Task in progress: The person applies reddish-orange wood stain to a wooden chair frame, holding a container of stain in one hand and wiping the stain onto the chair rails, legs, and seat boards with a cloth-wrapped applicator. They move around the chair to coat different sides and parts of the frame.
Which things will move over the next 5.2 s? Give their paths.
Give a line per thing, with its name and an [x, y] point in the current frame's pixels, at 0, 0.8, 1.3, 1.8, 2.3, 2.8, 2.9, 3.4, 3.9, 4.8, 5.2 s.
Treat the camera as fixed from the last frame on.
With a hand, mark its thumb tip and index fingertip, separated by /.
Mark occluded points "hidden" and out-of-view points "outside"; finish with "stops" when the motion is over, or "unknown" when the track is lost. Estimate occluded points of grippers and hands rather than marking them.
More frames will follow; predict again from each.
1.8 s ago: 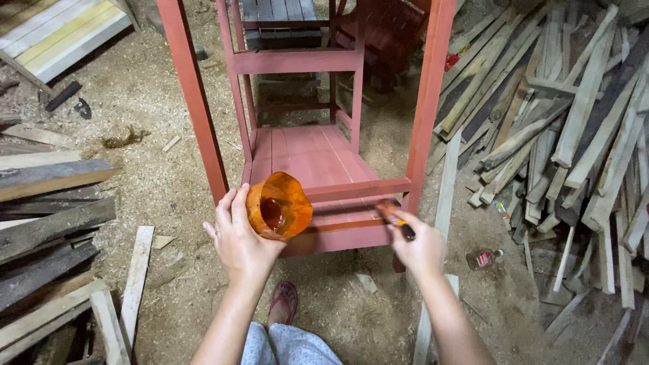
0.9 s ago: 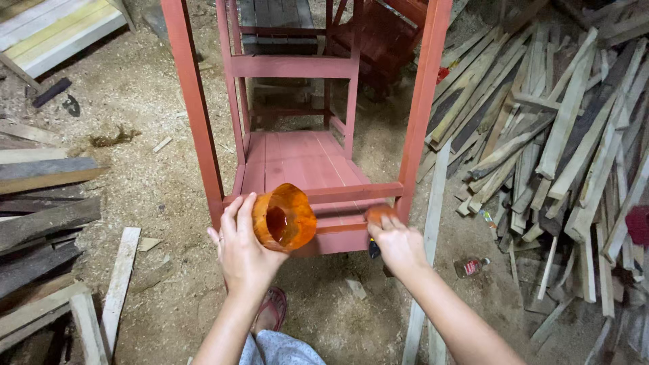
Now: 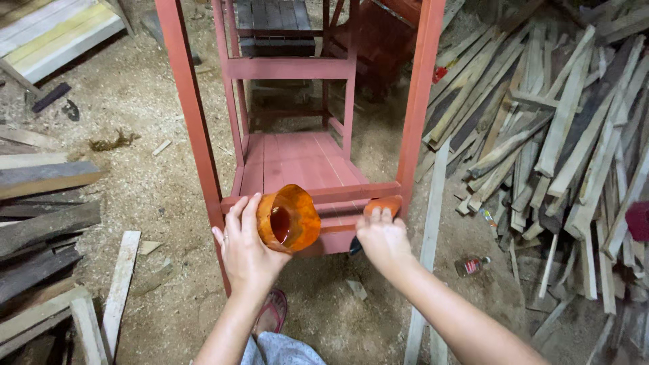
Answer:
orange plastic stain cup: [288, 219] [299, 221] [301, 221] [296, 222] [294, 224] [302, 227] [303, 227] [274, 230] [222, 239] [194, 259] [224, 261]
cloth-wrapped brush with yellow and black handle: [373, 220] [376, 225] [374, 224] [384, 231] [379, 243] [380, 235] [382, 229] [325, 257] [382, 255] [383, 260] [292, 279]
left hand: [292, 249]/[257, 196] [300, 248]/[269, 193] [301, 249]/[271, 195] [296, 253]/[267, 196] [294, 250]/[266, 196] [302, 255]/[275, 202] [302, 254]/[277, 200] [278, 261]/[246, 203] [236, 267]/[189, 215] [208, 287]/[161, 234] [233, 295]/[193, 234]
right hand: [373, 232]/[373, 224] [377, 238]/[372, 224] [382, 236]/[374, 224] [385, 244]/[377, 231] [389, 241]/[376, 230] [391, 248]/[373, 229] [392, 245]/[378, 226] [330, 269]/[323, 247] [374, 255]/[380, 246] [378, 257]/[380, 253] [283, 281]/[291, 267]

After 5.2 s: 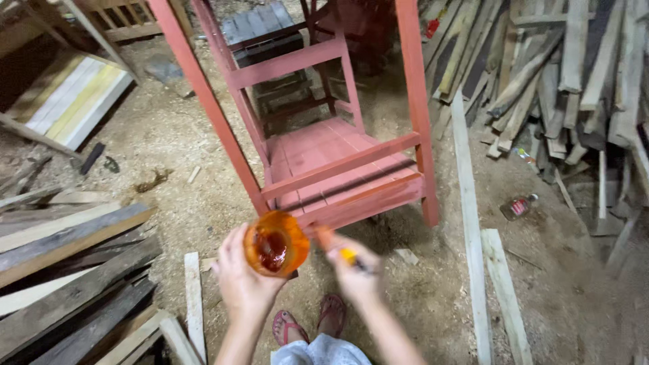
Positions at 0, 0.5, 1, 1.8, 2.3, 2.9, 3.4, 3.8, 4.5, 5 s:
orange plastic stain cup: [276, 244] [295, 245] [293, 237] [278, 250] [272, 241] [293, 239] [298, 237] [303, 236] [275, 244] [251, 256]
cloth-wrapped brush with yellow and black handle: [341, 249] [337, 252] [372, 227] [397, 216] [409, 219] [417, 220] [406, 215] [406, 212] [391, 219] [352, 240]
left hand: [292, 273]/[244, 227] [300, 269]/[270, 221] [305, 266]/[261, 221] [293, 279]/[248, 234] [287, 274]/[242, 226] [306, 269]/[263, 222] [310, 269]/[268, 220] [315, 265]/[274, 219] [295, 274]/[247, 229] [272, 282]/[219, 245]
right hand: [333, 252]/[336, 239] [326, 265]/[323, 241] [375, 229]/[375, 215] [390, 217]/[391, 210] [402, 222]/[403, 216] [407, 218]/[408, 210] [410, 217]/[413, 206] [407, 214]/[410, 205] [388, 215]/[394, 203] [341, 240]/[341, 236]

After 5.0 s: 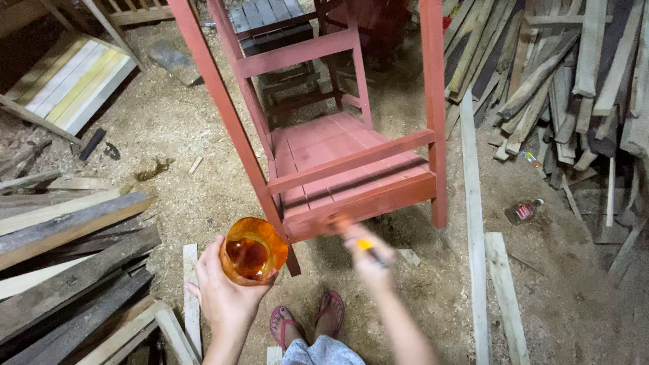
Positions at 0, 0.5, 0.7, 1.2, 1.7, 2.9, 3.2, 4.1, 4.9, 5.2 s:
orange plastic stain cup: [253, 251] [241, 262] [239, 260] [248, 256] [248, 259] [268, 253] [271, 251] [261, 250] [249, 260] [254, 256]
cloth-wrapped brush with yellow and black handle: [358, 239] [289, 269] [314, 250] [296, 253] [321, 252] [354, 250] [353, 251] [340, 238] [352, 234] [349, 239]
left hand: [274, 278]/[221, 239] [263, 285]/[206, 251] [262, 283]/[203, 251] [269, 281]/[214, 247] [270, 281]/[214, 245] [284, 276]/[233, 236] [279, 275]/[237, 232] [277, 279]/[228, 238] [269, 285]/[215, 251] [271, 283]/[218, 245]
right hand: [346, 238]/[347, 234] [293, 271]/[285, 256] [313, 250]/[308, 242] [296, 257]/[293, 242] [317, 257]/[320, 242] [351, 256]/[353, 237] [343, 260]/[343, 238] [334, 242]/[335, 227] [342, 235]/[347, 221] [343, 246]/[344, 233]

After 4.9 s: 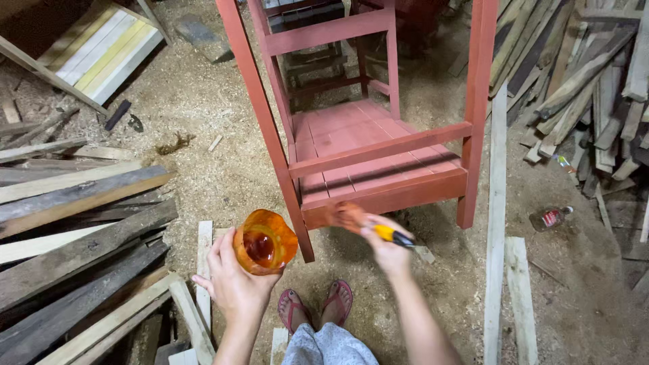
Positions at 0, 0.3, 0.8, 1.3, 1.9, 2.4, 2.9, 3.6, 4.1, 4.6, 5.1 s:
orange plastic stain cup: [265, 242] [270, 240] [277, 237] [279, 235] [278, 229] [288, 224] [288, 226] [259, 229] [270, 225] [270, 227] [303, 225]
cloth-wrapped brush with yellow and black handle: [371, 226] [367, 231] [360, 221] [416, 219] [454, 212] [336, 259] [492, 219] [312, 250] [473, 204] [411, 215] [401, 247]
left hand: [283, 270]/[232, 230] [285, 268]/[235, 225] [291, 266]/[243, 222] [294, 266]/[245, 218] [291, 260]/[248, 210] [301, 257]/[258, 207] [300, 258]/[257, 208] [280, 254]/[227, 214] [288, 255]/[237, 209] [292, 253]/[238, 213] [321, 256]/[269, 207]
right hand: [360, 226]/[367, 212] [361, 237]/[363, 224] [351, 224]/[354, 210] [411, 217]/[413, 210] [445, 210]/[451, 201] [335, 256]/[332, 245] [480, 217]/[492, 209] [306, 255]/[305, 238] [463, 200]/[470, 194] [405, 211]/[406, 203] [405, 257]/[393, 234]

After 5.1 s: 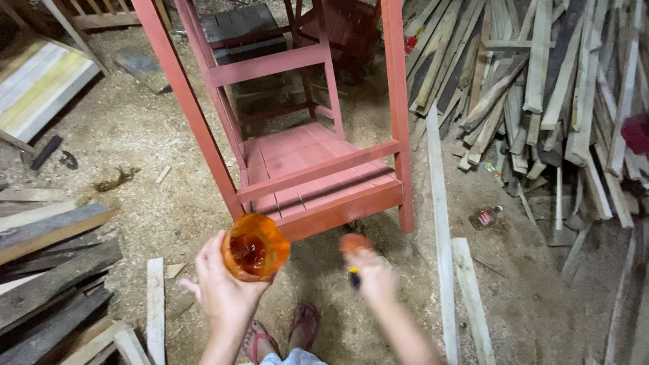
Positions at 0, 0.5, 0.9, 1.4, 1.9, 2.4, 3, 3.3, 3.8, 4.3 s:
orange plastic stain cup: [256, 247] [284, 246] [279, 241] [280, 241] [280, 241] [277, 239] [276, 235] [272, 234] [257, 244] [221, 253]
cloth-wrapped brush with yellow and black handle: [354, 259] [381, 238] [390, 231] [389, 230] [395, 257] [404, 249] [436, 236] [431, 240] [436, 242] [429, 218]
left hand: [277, 277]/[219, 233] [296, 277]/[252, 228] [292, 272]/[245, 225] [295, 271]/[247, 226] [294, 272]/[248, 224] [292, 269]/[244, 221] [291, 269]/[244, 218] [286, 265]/[242, 215] [276, 271]/[225, 229] [246, 276]/[184, 244]
right hand: [359, 268]/[346, 247] [395, 247]/[379, 237] [392, 243]/[382, 232] [392, 241]/[382, 229] [400, 262]/[391, 257] [413, 258]/[397, 247] [431, 230]/[439, 225] [427, 224]/[433, 224] [435, 231]/[444, 230] [431, 209]/[436, 211]

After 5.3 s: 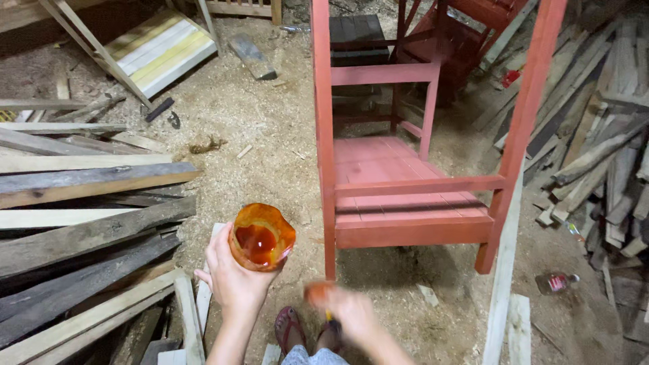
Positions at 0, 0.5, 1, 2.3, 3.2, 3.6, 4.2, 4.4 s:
orange plastic stain cup: [262, 237] [273, 233] [274, 234] [282, 208] [303, 208] [304, 203] [304, 208] [296, 208]
cloth-wrapped brush with yellow and black handle: [322, 302] [328, 193] [324, 246] [330, 193] [512, 213] [354, 222] [447, 202] [356, 212]
left hand: [285, 260]/[230, 226] [297, 259]/[242, 218] [297, 259]/[240, 220] [305, 232]/[244, 190] [322, 233]/[272, 190] [324, 229]/[274, 185] [325, 233]/[275, 188] [316, 232]/[266, 189]
right hand: [330, 305]/[306, 294] [337, 200]/[322, 187] [332, 250]/[310, 240] [336, 200]/[318, 191] [506, 204]/[515, 199] [347, 220]/[350, 206] [447, 198]/[445, 194] [351, 204]/[347, 196]

